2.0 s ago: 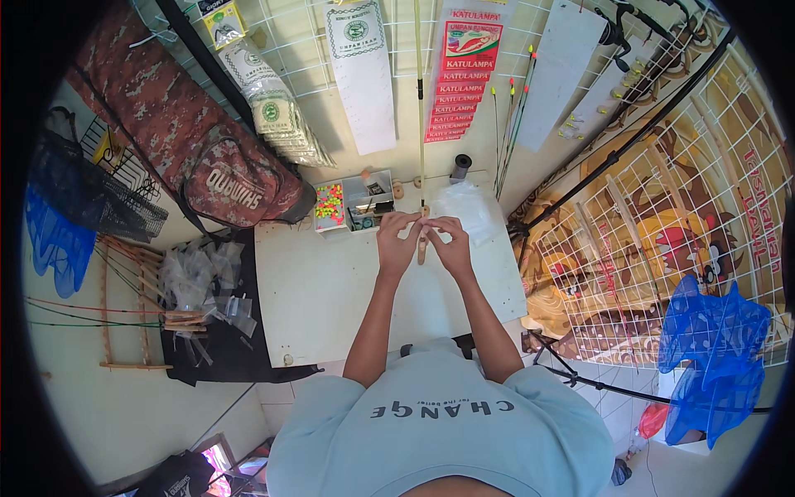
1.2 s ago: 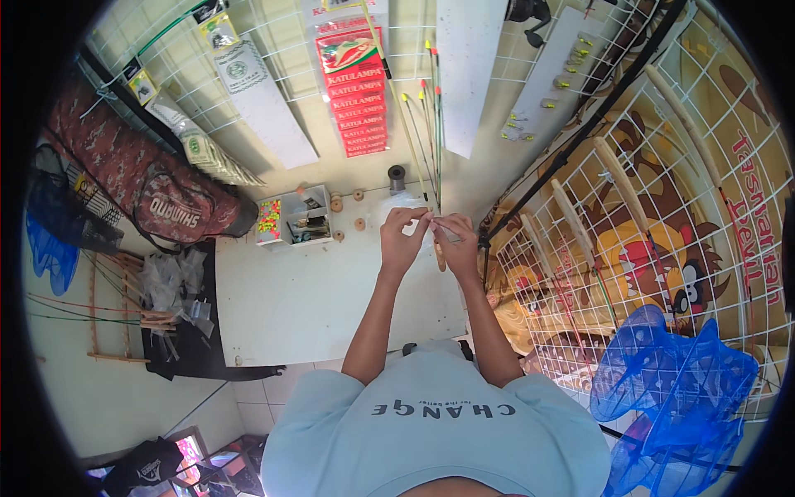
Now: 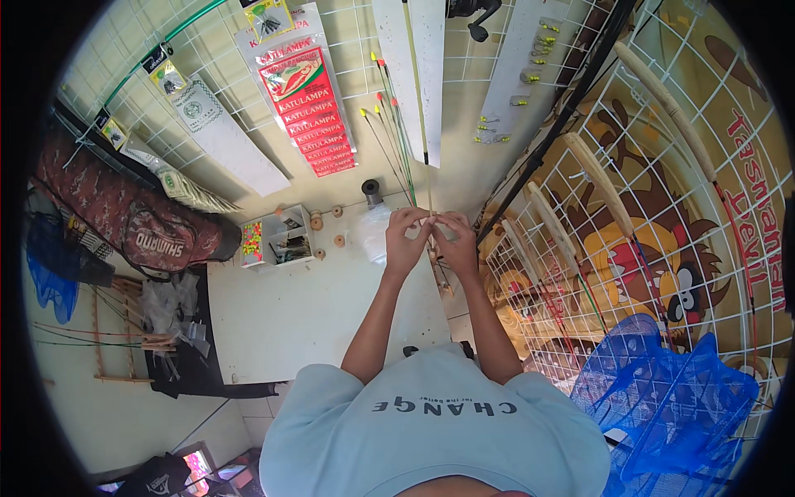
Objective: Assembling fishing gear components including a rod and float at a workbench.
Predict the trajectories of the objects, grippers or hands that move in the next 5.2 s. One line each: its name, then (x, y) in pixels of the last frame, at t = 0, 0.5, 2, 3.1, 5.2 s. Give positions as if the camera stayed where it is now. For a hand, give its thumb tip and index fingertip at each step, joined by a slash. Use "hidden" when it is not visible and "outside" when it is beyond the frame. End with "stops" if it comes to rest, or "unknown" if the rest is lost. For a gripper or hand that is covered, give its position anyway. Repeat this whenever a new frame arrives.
pale yellow fishing rod with wooden handle: (426, 154) (436, 155) (418, 157) (404, 165) (422, 188)
left hand: (431, 220)/(430, 215) (433, 220)/(431, 210) (432, 213)/(430, 207) (424, 218)/(420, 212) (418, 230)/(417, 226)

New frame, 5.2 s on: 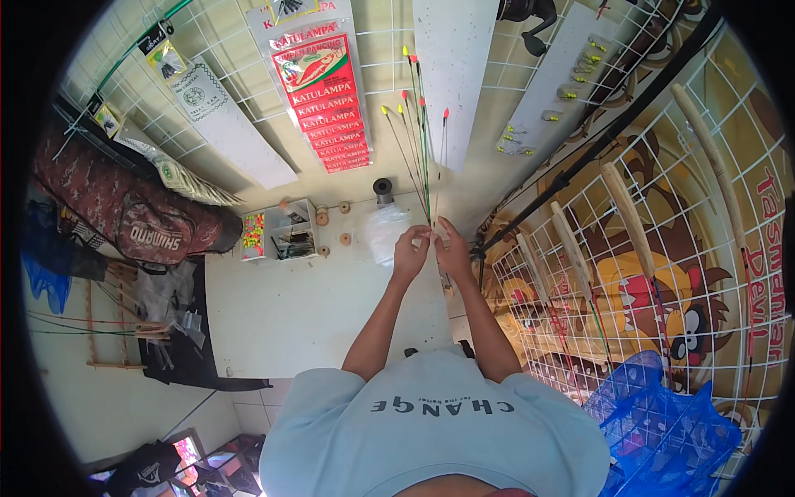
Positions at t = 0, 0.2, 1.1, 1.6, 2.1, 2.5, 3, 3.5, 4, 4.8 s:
pale yellow fishing rod with wooden handle: (439, 194) (431, 180) stops
left hand: (429, 235)/(428, 230) (427, 243)/(427, 237) (368, 273)/(366, 268) (332, 294)/(331, 290) (339, 303)/(339, 299) (330, 310)/(330, 306) (264, 319)/(262, 315) (237, 332)/(235, 327) (239, 339)/(237, 334) (201, 334)/(200, 330)
right hand: (437, 234)/(440, 218) (437, 236)/(439, 220) (391, 276)/(389, 266) (357, 302)/(352, 294) (359, 306)/(354, 297) (346, 314)/(341, 305) (285, 319)/(282, 313) (250, 334)/(246, 329) (254, 341)/(250, 336) (212, 333)/(208, 329)

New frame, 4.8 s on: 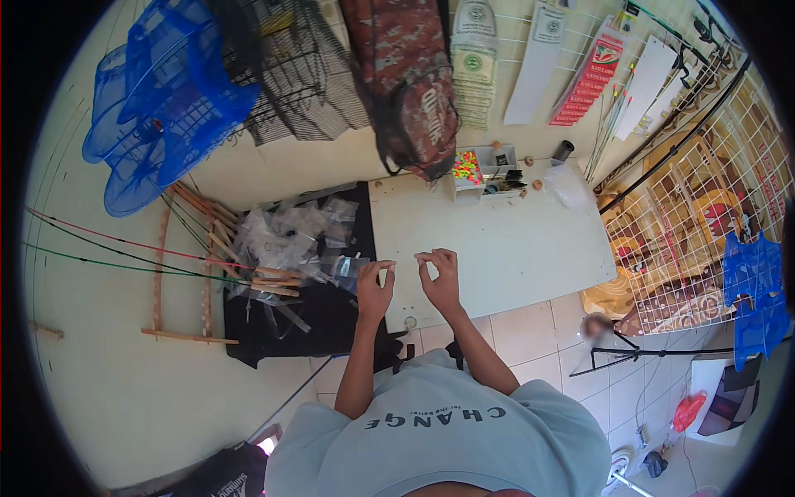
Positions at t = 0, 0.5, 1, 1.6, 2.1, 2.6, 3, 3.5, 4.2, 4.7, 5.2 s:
red fishing rod with wooden handle: (134, 245) (134, 245) (134, 245) (134, 245) (134, 245) (134, 245) (156, 206) (157, 206) (160, 191) (182, 163) (284, 110)
left hand: (391, 270)/(391, 265) (323, 278)/(322, 272) (290, 290)/(288, 286) (266, 287)/(254, 286) (257, 277)/(248, 277) (255, 275)/(249, 274) (256, 274)/(249, 271) (253, 276)/(246, 274) (254, 273)/(236, 278) (293, 261)/(286, 253) (359, 246)/(357, 236)
right hand: (421, 263)/(418, 257) (343, 278)/(339, 272) (313, 284)/(307, 279) (284, 284)/(280, 278) (274, 274)/(265, 256) (269, 267)/(268, 262) (272, 256)/(273, 251) (275, 260)/(274, 255) (283, 263)/(282, 257) (307, 257)/(305, 250) (368, 246)/(364, 235)

